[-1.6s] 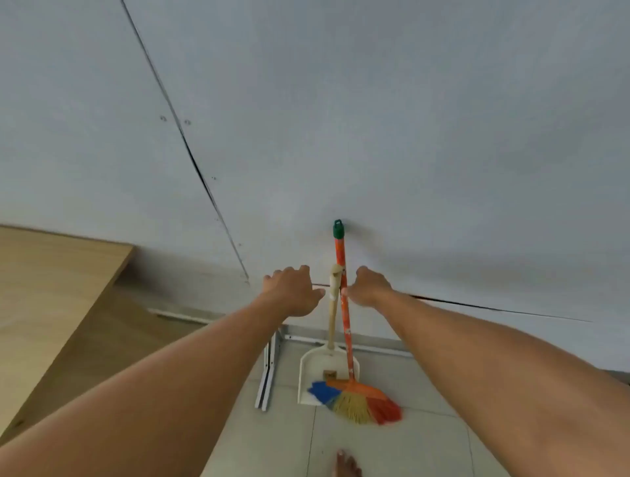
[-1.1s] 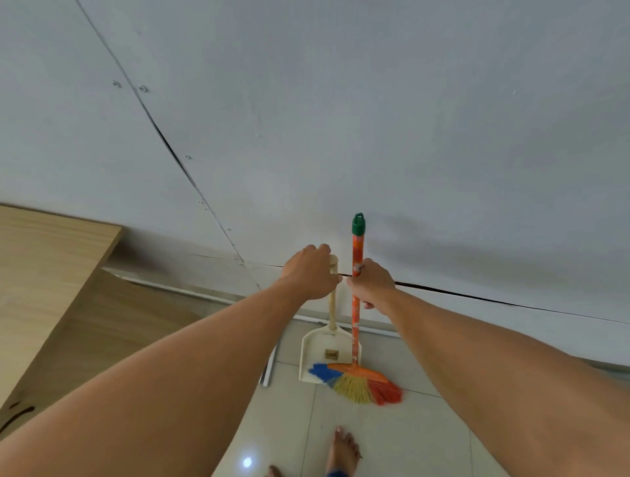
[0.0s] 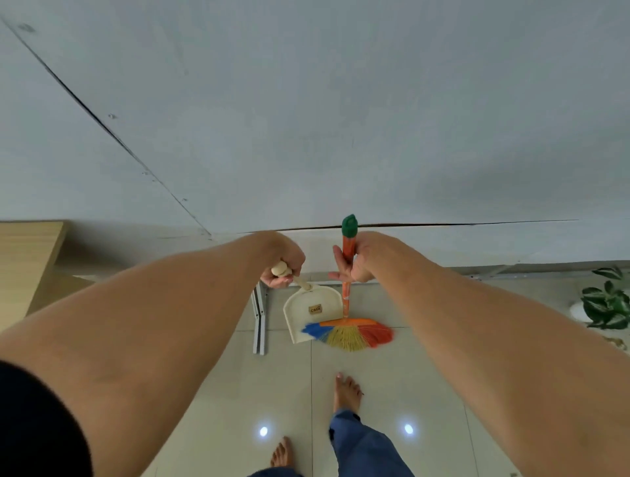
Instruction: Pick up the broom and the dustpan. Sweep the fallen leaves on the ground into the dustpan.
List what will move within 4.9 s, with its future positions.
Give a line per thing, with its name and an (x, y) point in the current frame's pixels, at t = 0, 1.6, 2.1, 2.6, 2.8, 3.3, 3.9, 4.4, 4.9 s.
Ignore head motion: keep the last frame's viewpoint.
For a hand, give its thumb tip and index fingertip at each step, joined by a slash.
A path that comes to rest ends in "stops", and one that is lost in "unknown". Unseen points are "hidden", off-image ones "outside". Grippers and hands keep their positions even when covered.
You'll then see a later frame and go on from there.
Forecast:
orange broom with multicolored bristles: (345, 303) outside outside outside outside outside outside outside outside
cream long-handled dustpan: (309, 301) outside outside outside outside outside outside outside outside
pile of dry leaves and twigs: hidden (619, 406) (619, 406) (619, 406) (619, 406) outside outside outside outside
left hand: (289, 274)/(289, 281) outside outside outside outside outside outside outside outside
right hand: (341, 258)/(338, 259) outside outside outside outside outside outside outside outside

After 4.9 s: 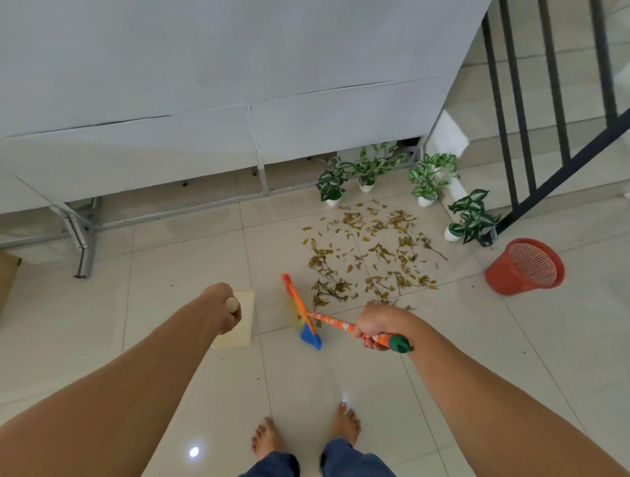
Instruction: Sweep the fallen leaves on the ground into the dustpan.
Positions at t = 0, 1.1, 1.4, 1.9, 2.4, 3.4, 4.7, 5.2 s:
orange broom with multicolored bristles: (328, 320) (312, 252) (310, 239) (296, 223) (308, 214) (315, 200) (339, 208) (366, 182)
cream long-handled dustpan: (238, 317) (247, 250) (236, 226) (240, 206) (255, 208) (257, 196) (265, 200) (300, 189)
pile of dry leaves and twigs: (369, 256) (364, 214) (353, 206) (351, 201) (360, 194) (371, 193) (365, 202) (388, 189)
left hand: (231, 299)/(227, 296) (239, 247)/(238, 242) (228, 227)/(227, 221) (235, 210)/(234, 205) (246, 211)/(246, 205) (247, 203)/(246, 197) (255, 196)/(254, 190) (290, 185)/(287, 183)
right hand: (357, 334)/(358, 335) (339, 263)/(339, 268) (323, 250)/(321, 253) (309, 234)/(307, 238) (323, 227)/(324, 233) (328, 210)/(322, 210) (351, 217)/(345, 216) (385, 196)/(381, 199)

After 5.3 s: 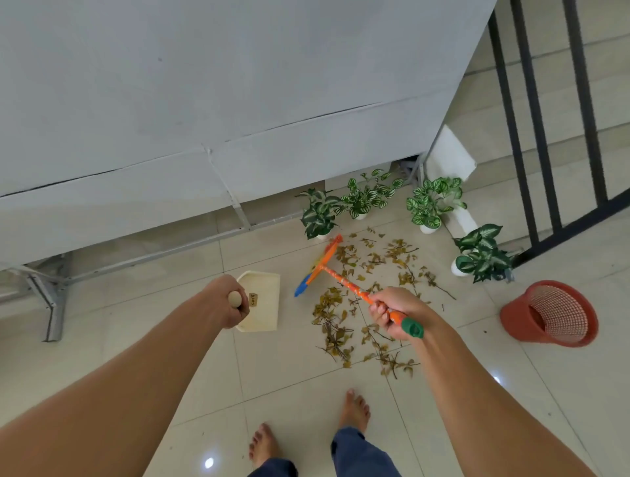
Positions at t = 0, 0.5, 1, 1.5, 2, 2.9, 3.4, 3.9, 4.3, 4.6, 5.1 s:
orange broom with multicolored bristles: (342, 280) (359, 268) (368, 263) (363, 261) (367, 254) (371, 255) (372, 254) (379, 258) (385, 254) (399, 261) (411, 259)
cream long-handled dustpan: (256, 300) (282, 292) (291, 287) (287, 284) (295, 276) (299, 280) (302, 281) (306, 282) (315, 277) stops
pile of dry leaves and twigs: (369, 295) (383, 292) (387, 291) (381, 292) (386, 291) (386, 293) (387, 292) (387, 295) (391, 295) stops
left hand: (243, 298)/(239, 292) (266, 291)/(265, 288) (272, 287)/(269, 284) (268, 286)/(266, 284) (276, 278)/(274, 275) (280, 278)/(279, 274) (285, 277)/(283, 275) (285, 274)/(284, 271) (294, 272)/(292, 269) (296, 266)/(293, 265) (301, 268)/(298, 267)
right hand: (369, 299)/(365, 302) (385, 279)/(383, 282) (397, 277)/(394, 280) (390, 270)/(388, 274) (388, 265)/(388, 268) (395, 264)/(395, 267) (395, 260)/(392, 263) (398, 265)/(392, 268) (403, 265)/(402, 268) (417, 274)/(419, 274) (428, 267)/(424, 266)

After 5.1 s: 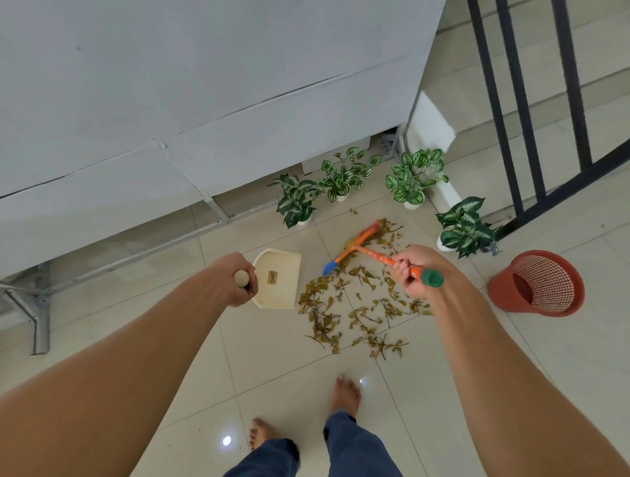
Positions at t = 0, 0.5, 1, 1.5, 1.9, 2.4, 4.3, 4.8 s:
orange broom with multicolored bristles: (372, 254) (359, 231) (354, 229) (364, 238) (384, 250) (395, 267) (380, 331) (384, 302)
cream long-handled dustpan: (274, 278) (277, 278) (279, 274) (282, 274) (282, 278) (283, 282) (252, 308) (274, 287)
pile of dry leaves and twigs: (356, 292) (356, 289) (353, 290) (358, 291) (364, 301) (363, 305) (318, 349) (332, 331)
left hand: (253, 275)/(251, 274) (252, 276)/(251, 274) (256, 273)/(255, 270) (257, 270)/(257, 267) (257, 268)/(255, 265) (259, 275)/(257, 272) (239, 283)/(237, 277) unknown
right hand: (391, 260)/(386, 260) (376, 236)/(375, 239) (370, 230)/(366, 233) (379, 247)/(377, 247) (402, 260)/(400, 262) (412, 273)/(410, 276) (403, 373)/(401, 379) unknown

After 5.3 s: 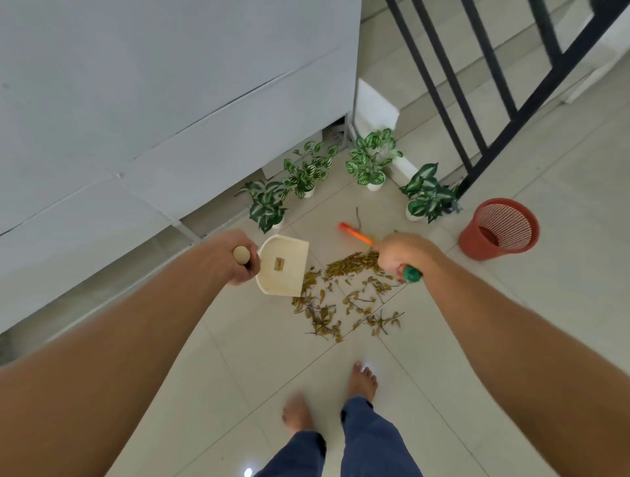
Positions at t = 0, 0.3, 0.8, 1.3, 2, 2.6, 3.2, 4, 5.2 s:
orange broom with multicolored bristles: (374, 244) (380, 232) (385, 268) (425, 258) (413, 264) (431, 329) (398, 351) (433, 416) (355, 466)
cream long-handled dustpan: (281, 265) (286, 264) (284, 270) (311, 266) (303, 262) (309, 288) (291, 311) (303, 327) (240, 417)
pile of dry leaves and twigs: (345, 288) (346, 288) (348, 294) (356, 297) (356, 296) (344, 322) (339, 332) (363, 363) (348, 406)
left hand: (292, 365)/(283, 364) (282, 359)/(271, 357) (265, 253)/(262, 247) (278, 245)/(281, 241) (292, 372)/(280, 372) (285, 261)/(285, 256) (285, 312)/(294, 302) (300, 410)/(291, 391) (261, 455)/(253, 434)
right hand: (398, 265)/(397, 256) (397, 264)/(396, 257) (403, 298)/(405, 278) (432, 287)/(435, 281) (423, 290)/(419, 286) (436, 367)/(433, 370) (413, 404)/(412, 407) (448, 456)/(441, 450) outside

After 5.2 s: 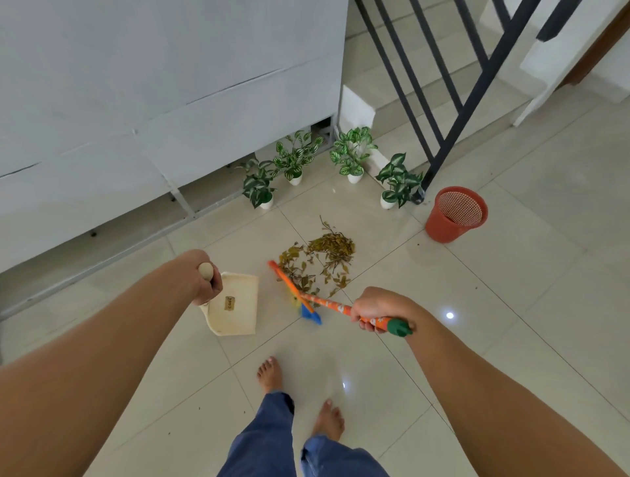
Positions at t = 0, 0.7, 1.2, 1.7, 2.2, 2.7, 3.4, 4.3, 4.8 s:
orange broom with multicolored bristles: (323, 302) (281, 269) (275, 239) (276, 225) (245, 230) (247, 229) (299, 222) (354, 185) (357, 183)
cream long-handled dustpan: (230, 303) (210, 273) (194, 248) (188, 217) (180, 220) (167, 229) (213, 224) (283, 214) (272, 240)
pile of dry leaves and twigs: (320, 258) (309, 238) (292, 217) (285, 205) (269, 204) (270, 205) (308, 200) (355, 206) (354, 202)
right hand: (355, 319)/(358, 322) (306, 286)/(305, 292) (297, 253)/(300, 263) (299, 240)/(293, 238) (262, 242)/(260, 243) (267, 237)/(262, 238) (314, 233)/(311, 234) (373, 194)/(367, 196) (376, 193)/(372, 194)

